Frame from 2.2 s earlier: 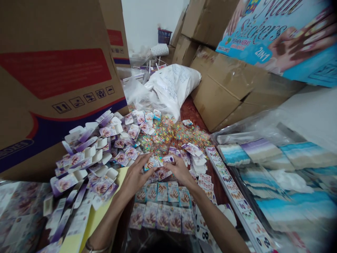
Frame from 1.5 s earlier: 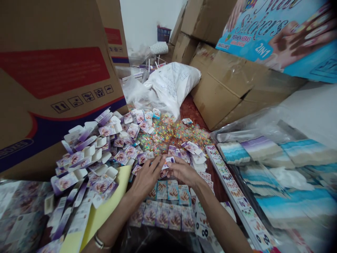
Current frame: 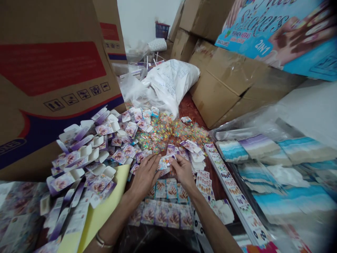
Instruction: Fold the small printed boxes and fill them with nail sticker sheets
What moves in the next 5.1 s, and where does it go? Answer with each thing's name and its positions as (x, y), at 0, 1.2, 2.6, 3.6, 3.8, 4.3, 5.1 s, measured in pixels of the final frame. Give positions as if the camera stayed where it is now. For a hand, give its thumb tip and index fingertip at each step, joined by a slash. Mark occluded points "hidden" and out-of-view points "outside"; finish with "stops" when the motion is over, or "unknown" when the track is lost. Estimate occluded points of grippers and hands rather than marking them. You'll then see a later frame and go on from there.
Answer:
small blue printed box: (164, 163) (169, 173) (165, 174) (158, 167) (162, 170) (166, 167) (159, 172)
left hand: (161, 170)/(162, 156) (170, 180)/(166, 162) (162, 180)/(163, 165) (150, 182)/(150, 172) (159, 192)/(158, 185) (157, 179)/(157, 181) (147, 167)/(151, 160)
right hand: (169, 157)/(171, 163) (178, 180)/(179, 170) (169, 171)/(164, 170) (162, 161)/(159, 159) (166, 164)/(163, 161) (171, 162)/(168, 160) (164, 166)/(160, 164)

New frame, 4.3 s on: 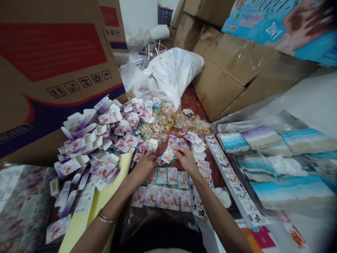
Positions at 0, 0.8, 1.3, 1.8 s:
small blue printed box: (168, 155) (161, 160) stops
left hand: (159, 167)/(159, 169) (149, 155)/(153, 148) (156, 181)/(151, 178) (156, 180)/(155, 180)
right hand: (173, 151)/(170, 149) (166, 155)/(162, 153) (165, 166)/(160, 166) (163, 165)/(160, 165)

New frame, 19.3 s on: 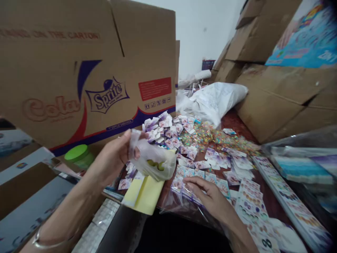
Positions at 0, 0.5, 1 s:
thin plastic bag with green pieces: (153, 159) (149, 172) (145, 176)
right hand: (190, 184)/(183, 183) (147, 170)/(142, 172) (150, 174)/(149, 175)

